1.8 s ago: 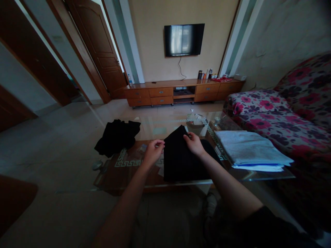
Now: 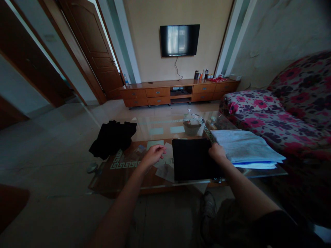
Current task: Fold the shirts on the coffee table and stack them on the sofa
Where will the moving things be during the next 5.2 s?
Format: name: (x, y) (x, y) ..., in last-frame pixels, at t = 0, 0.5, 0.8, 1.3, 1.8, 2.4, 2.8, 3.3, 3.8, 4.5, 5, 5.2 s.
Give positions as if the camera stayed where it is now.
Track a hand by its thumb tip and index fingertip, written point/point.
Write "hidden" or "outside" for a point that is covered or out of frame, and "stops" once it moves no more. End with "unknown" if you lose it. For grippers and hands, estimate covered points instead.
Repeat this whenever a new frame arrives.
plain black shirt: (194, 159) (194, 160) (193, 158) (184, 160) (184, 162) (186, 161) (188, 158) (187, 152) (187, 153) (177, 149) (173, 152) (174, 155)
left hand: (165, 149)/(166, 151) (166, 154)/(167, 156) (168, 158)/(166, 157) (167, 151)/(167, 146) (163, 147)/(168, 147) (156, 143)/(168, 143) (169, 150)/(172, 149) (166, 151)/(171, 148) (154, 146)/(165, 141) (163, 147)/(169, 146) (160, 162)/(160, 155) (161, 169)/(157, 159)
right hand: (212, 149)/(212, 148) (204, 149)/(206, 149) (201, 147)/(200, 141) (198, 145)/(197, 141) (199, 142)/(197, 140) (200, 136)/(198, 135) (202, 136)/(196, 137) unknown

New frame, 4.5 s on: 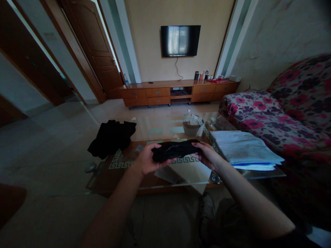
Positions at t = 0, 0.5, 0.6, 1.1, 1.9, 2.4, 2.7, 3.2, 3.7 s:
plain black shirt: (176, 149) (172, 153) (173, 156) (172, 155) (173, 157) (173, 159) (173, 159) (171, 155) (183, 137)
left hand: (163, 148)/(169, 146) (160, 162)/(159, 155) (160, 170)/(156, 160) (167, 174)/(169, 166) (173, 182)/(172, 172) (179, 187)/(179, 168) (167, 186)/(178, 176) (162, 172)/(164, 167) (156, 170)/(158, 164)
right hand: (192, 145)/(193, 143) (187, 160)/(191, 153) (189, 165)/(192, 159) (186, 168)/(184, 166) (180, 162)/(184, 166) (179, 168)/(173, 159) (182, 176)/(175, 165) (178, 171)/(172, 166) (191, 126)/(195, 125)

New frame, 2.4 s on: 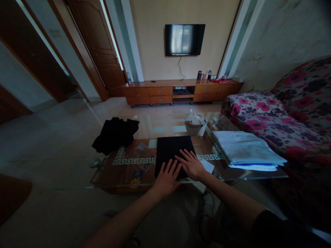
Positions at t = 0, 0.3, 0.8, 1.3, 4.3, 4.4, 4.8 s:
plain black shirt: (175, 156) (175, 156) (174, 152) (186, 134) hidden (240, 147) (243, 146)
left hand: (181, 183)/(181, 165) (169, 182)/(179, 173) (164, 168)/(167, 164) (158, 167)/(160, 161) (159, 172)/(157, 171) (154, 165)/(153, 165) (127, 149)/(124, 144)
right hand: (181, 166)/(175, 157) (184, 173)/(177, 162) (180, 168)/(175, 163) (195, 124)/(198, 123) unknown

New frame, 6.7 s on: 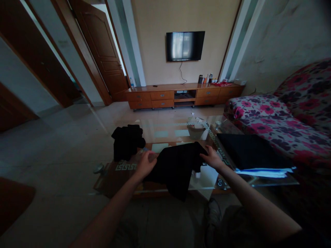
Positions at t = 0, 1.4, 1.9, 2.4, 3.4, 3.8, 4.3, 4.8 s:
black T-shirt with red print: (176, 167) (173, 163) (168, 170) (167, 172) (168, 165) (176, 169) (176, 168) (178, 167)
left hand: (156, 158)/(155, 155) (155, 156)/(154, 157) (159, 162)/(160, 158) (152, 161)/(153, 159) (158, 144)/(161, 142) (170, 145)/(174, 143) (168, 144)/(170, 142) (163, 140)/(161, 147)
right hand: (199, 153)/(201, 146) (196, 163)/(195, 161) (189, 176)/(194, 179) (189, 183)/(192, 184) (185, 162)/(185, 162) (175, 159)/(168, 151) (192, 140)/(190, 144) (208, 132)/(205, 129)

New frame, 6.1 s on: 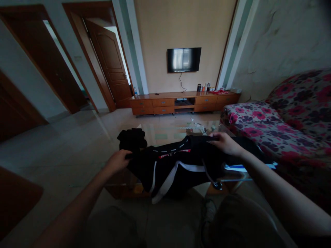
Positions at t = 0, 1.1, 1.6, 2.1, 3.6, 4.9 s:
black T-shirt with red print: (175, 167) (181, 172) (181, 173) (174, 152) (176, 163) (177, 165)
left hand: (132, 159)/(135, 160) (89, 131)/(91, 130) (66, 119)/(76, 115) (108, 110)/(110, 110) (165, 141)/(163, 136) (147, 146)/(142, 149)
right hand: (207, 142)/(210, 143) (264, 119)/(254, 121) (295, 110)/(282, 116) (236, 103)/(237, 106) (185, 138)/(187, 134) (192, 152)/(194, 145)

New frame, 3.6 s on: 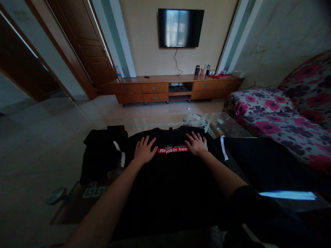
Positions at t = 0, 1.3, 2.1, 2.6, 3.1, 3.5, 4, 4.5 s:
black T-shirt with red print: (173, 178) (175, 185) (174, 185) (175, 188) (175, 185) stops
left hand: (156, 147)/(154, 139) (128, 161)/(120, 163) (125, 160)/(121, 156) (135, 167)/(138, 151) (149, 181)/(147, 164) (146, 179)/(141, 163) (148, 173)/(145, 160) (148, 174)/(147, 160)
right hand: (186, 141)/(188, 134) (197, 166)/(200, 154) (198, 165)/(200, 153) (198, 165)/(200, 154) (198, 166)/(201, 154) (197, 167)/(200, 154) (198, 165)/(199, 156) (221, 152)/(227, 151)

